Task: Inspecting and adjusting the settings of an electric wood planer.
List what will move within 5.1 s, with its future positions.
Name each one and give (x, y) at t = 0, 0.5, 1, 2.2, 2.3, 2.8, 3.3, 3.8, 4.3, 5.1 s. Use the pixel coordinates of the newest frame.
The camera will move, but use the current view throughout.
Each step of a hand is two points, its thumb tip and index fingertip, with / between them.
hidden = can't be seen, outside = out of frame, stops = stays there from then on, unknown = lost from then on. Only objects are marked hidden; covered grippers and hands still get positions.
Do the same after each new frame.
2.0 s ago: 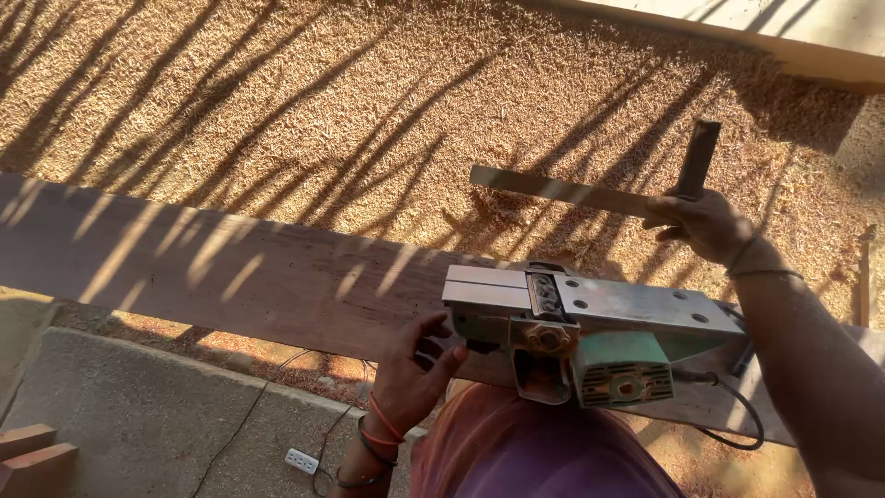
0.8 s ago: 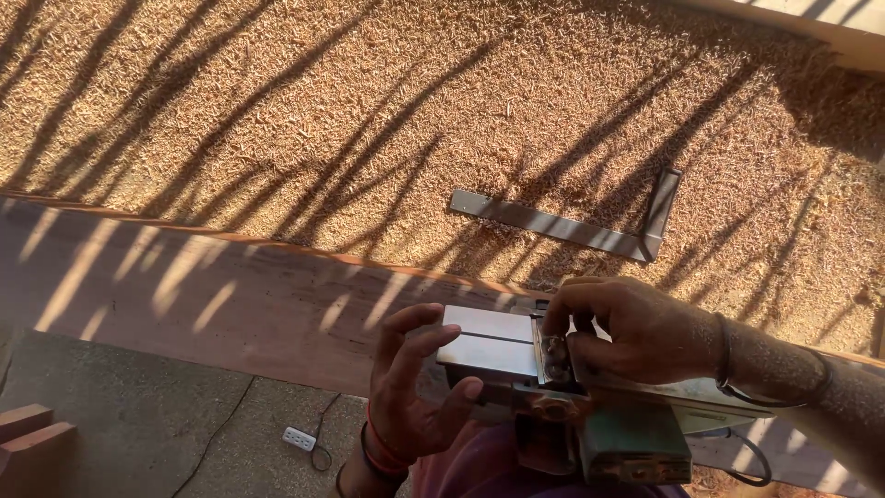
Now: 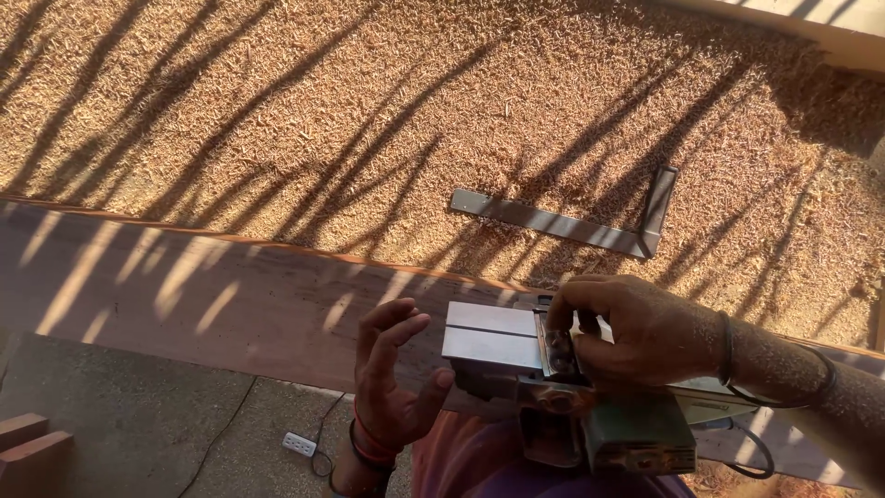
small dark bolt: hidden hidden hidden hidden hidden (567, 341) (406, 311) (390, 306) (391, 342) (391, 342)
left hand: (448, 367)/(423, 315) (500, 377)/(503, 353) (508, 397)/(487, 350) (470, 390)/(445, 327) (470, 391)/(446, 327) (449, 393)/(424, 338) (376, 401)/(348, 370) (366, 400)/(341, 374) (351, 353)/(337, 328) (399, 354)/(395, 339)
right hand: (570, 340)/(557, 333) (560, 343)/(560, 330) (565, 343)/(558, 337) (574, 345)/(567, 338) (566, 348)/(567, 339) (579, 337)/(572, 329) (397, 307)/(394, 301) (385, 317)/(390, 298) (609, 381)/(597, 364) (573, 398)/(554, 367)

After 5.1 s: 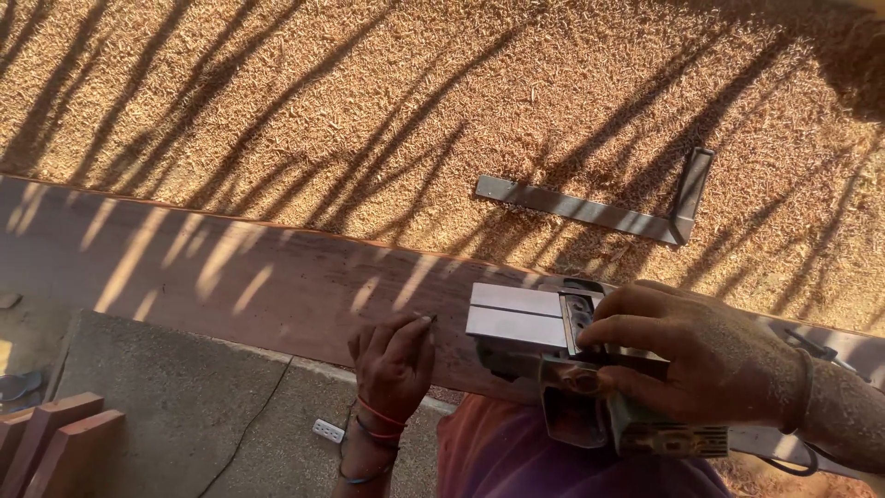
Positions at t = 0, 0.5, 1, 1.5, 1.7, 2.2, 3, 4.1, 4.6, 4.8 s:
green electric wood planer: (614, 367) (622, 368) (638, 371) (649, 366) (635, 363) (626, 370) (623, 370) (614, 372) stops
left hand: (430, 333)/(426, 318) (449, 343)/(427, 298) (578, 385)/(572, 285) (571, 372)/(575, 277) (563, 385)/(566, 297) (580, 370)/(558, 298) (572, 373)/(596, 304) (560, 372)/(536, 298) stops
right hand: (604, 379)/(585, 347) (609, 385)/(602, 355) (640, 395)/(628, 347) (605, 356)/(604, 350) (597, 352)/(596, 344) (634, 361)/(637, 328) (651, 377)/(646, 346) (647, 378)/(634, 345) (647, 380)/(633, 347) (639, 381)/(631, 347)

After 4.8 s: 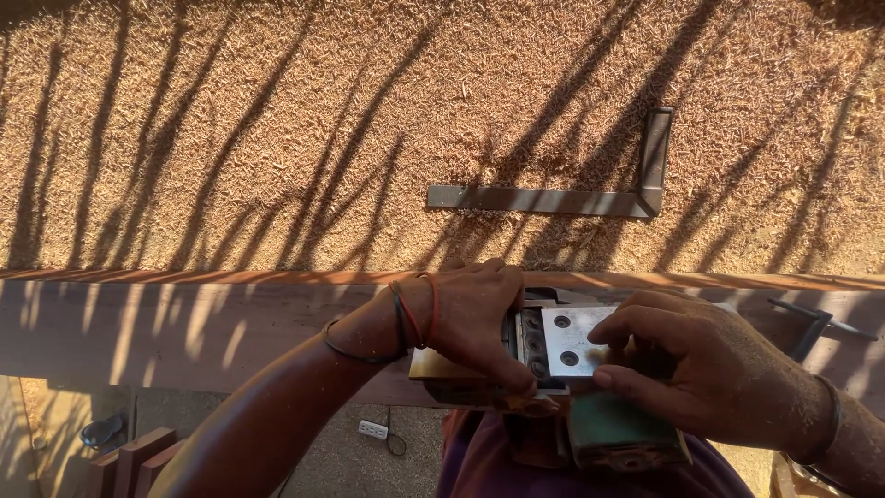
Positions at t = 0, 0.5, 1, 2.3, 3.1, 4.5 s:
green electric wood planer: (578, 376) (577, 376) (579, 377) (581, 378) (594, 370) (604, 377)
left hand: (521, 392)/(506, 298) (520, 390)/(510, 295) (521, 391)/(502, 304) (503, 403)/(530, 312) (528, 410)/(538, 375) (336, 328)/(320, 323)
right hand: (599, 383)/(595, 344) (605, 381)/(594, 343) (608, 381)/(596, 342) (609, 385)/(599, 355) (611, 374)/(607, 351) (582, 384)/(582, 379)

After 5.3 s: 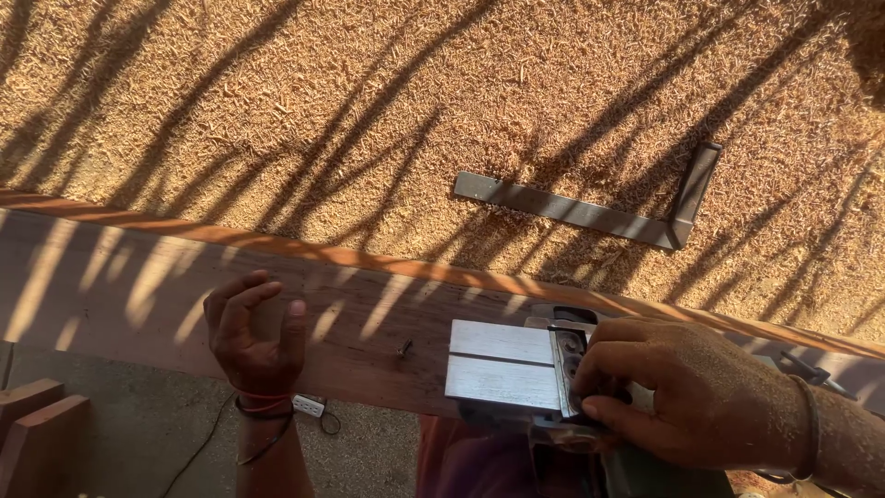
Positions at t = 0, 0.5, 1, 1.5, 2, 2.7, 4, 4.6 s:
right hand: (593, 415)/(589, 405) (602, 415)/(579, 332) (610, 425)/(573, 336) (595, 418)/(570, 340) (572, 408)/(555, 346) (573, 412)/(557, 345) (585, 342)/(578, 329) (561, 337)/(560, 321)

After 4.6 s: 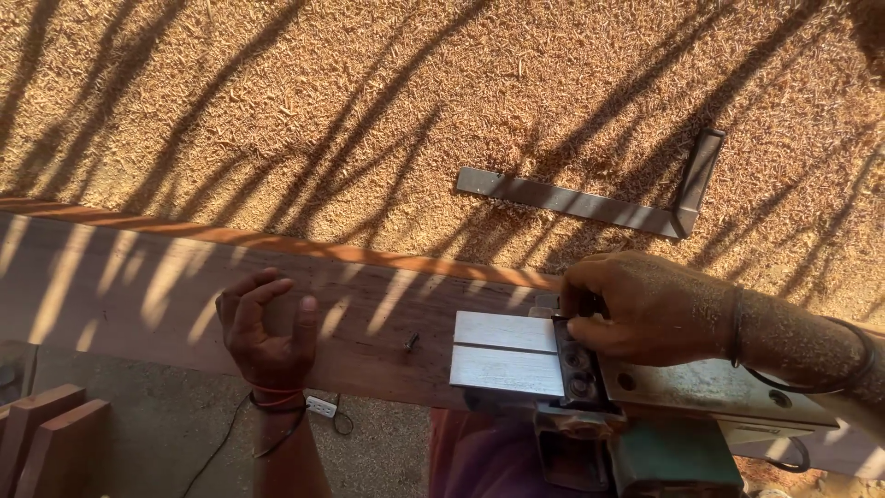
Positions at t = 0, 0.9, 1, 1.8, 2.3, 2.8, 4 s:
right hand: (572, 330)/(571, 315) (574, 323)/(562, 315) (562, 322)/(578, 303) (579, 318)/(570, 317) (572, 321)/(570, 307) (560, 317)/(577, 301) (587, 309)/(571, 301)

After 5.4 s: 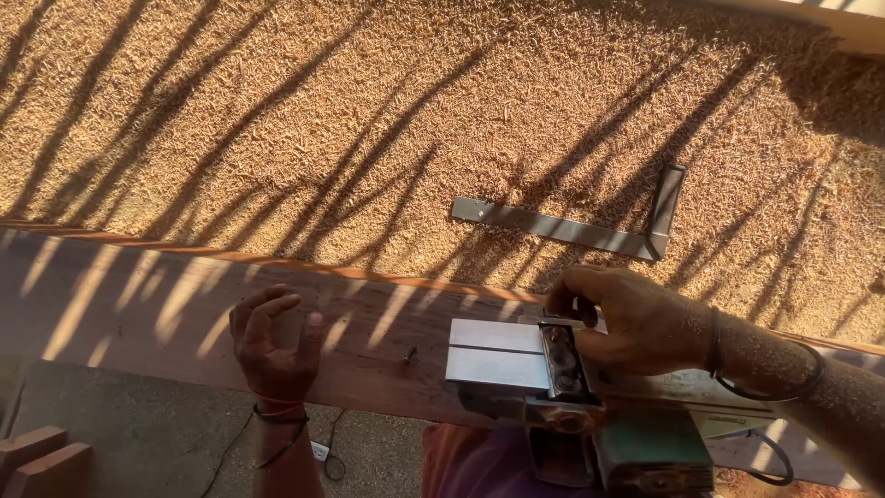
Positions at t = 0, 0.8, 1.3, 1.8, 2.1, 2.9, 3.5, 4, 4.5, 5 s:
small dark bolt: (556, 331) (557, 331) (554, 330) (511, 299) (390, 334) (380, 379) (380, 379) (380, 379) (380, 379) hidden
left hand: (317, 312)/(297, 302) (317, 311)/(296, 301) (316, 312)/(296, 302) (315, 313)/(294, 304) (307, 316)/(287, 306) (345, 351)/(327, 334) (402, 390)/(379, 370) (401, 391)/(377, 368) (385, 397)/(360, 373) (555, 394)/(562, 366)
right hand: (564, 333)/(554, 315) (566, 329)/(556, 319) (550, 339)/(562, 327) (525, 297)/(517, 280) (388, 326)/(390, 320) (566, 389)/(580, 379) (557, 373)/(578, 361) (551, 378)/(574, 363) (574, 370)/(559, 355) (599, 426)/(589, 388)

